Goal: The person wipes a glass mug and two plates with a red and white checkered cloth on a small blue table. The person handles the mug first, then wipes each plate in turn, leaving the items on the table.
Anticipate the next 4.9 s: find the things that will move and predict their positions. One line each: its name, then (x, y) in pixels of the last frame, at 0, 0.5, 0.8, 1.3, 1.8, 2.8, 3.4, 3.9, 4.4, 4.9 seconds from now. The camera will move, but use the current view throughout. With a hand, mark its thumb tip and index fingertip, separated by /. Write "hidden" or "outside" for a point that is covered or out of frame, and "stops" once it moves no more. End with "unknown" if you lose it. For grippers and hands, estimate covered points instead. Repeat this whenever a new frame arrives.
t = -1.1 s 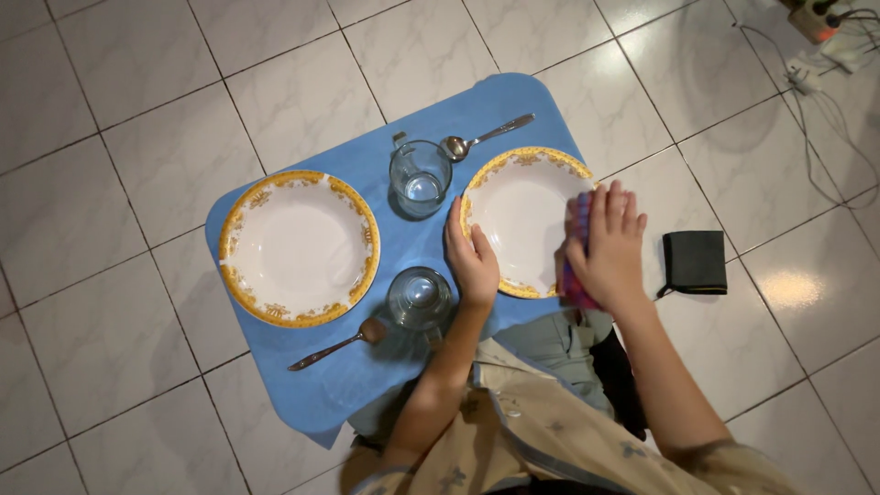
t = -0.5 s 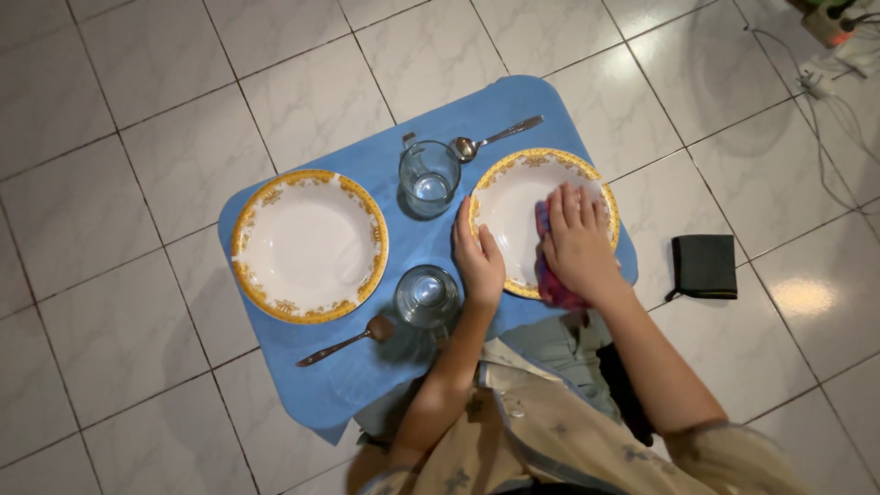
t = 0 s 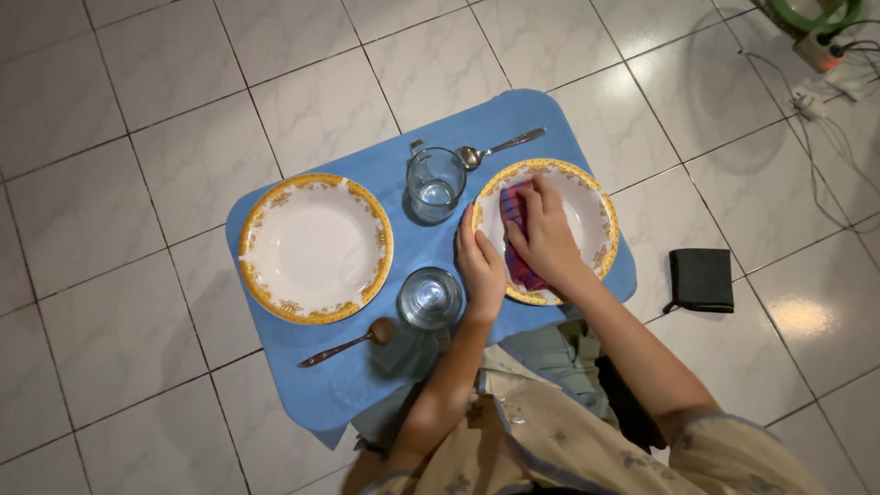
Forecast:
red checkered cloth: (525, 239) (545, 288) (599, 262) (536, 237) (540, 248) (634, 199) (717, 256) (641, 240) (633, 246) (633, 246)
left hand: (475, 233)/(469, 207) (474, 232)/(470, 206) (475, 233)/(471, 206) (474, 232)/(471, 205) (476, 233)/(471, 206) (582, 254)/(589, 226) (717, 264)/(699, 241) (666, 277)/(646, 245) (705, 309)/(688, 233) (381, 337)/(332, 305)
right hand: (509, 225)/(519, 188) (518, 280)/(503, 249) (568, 262)/(556, 236) (507, 233)/(495, 203) (517, 261)/(495, 233) (637, 177)/(645, 168) (737, 249)/(739, 244) (650, 229)/(666, 221) (645, 196)/(673, 155) (472, 284)/(483, 221)

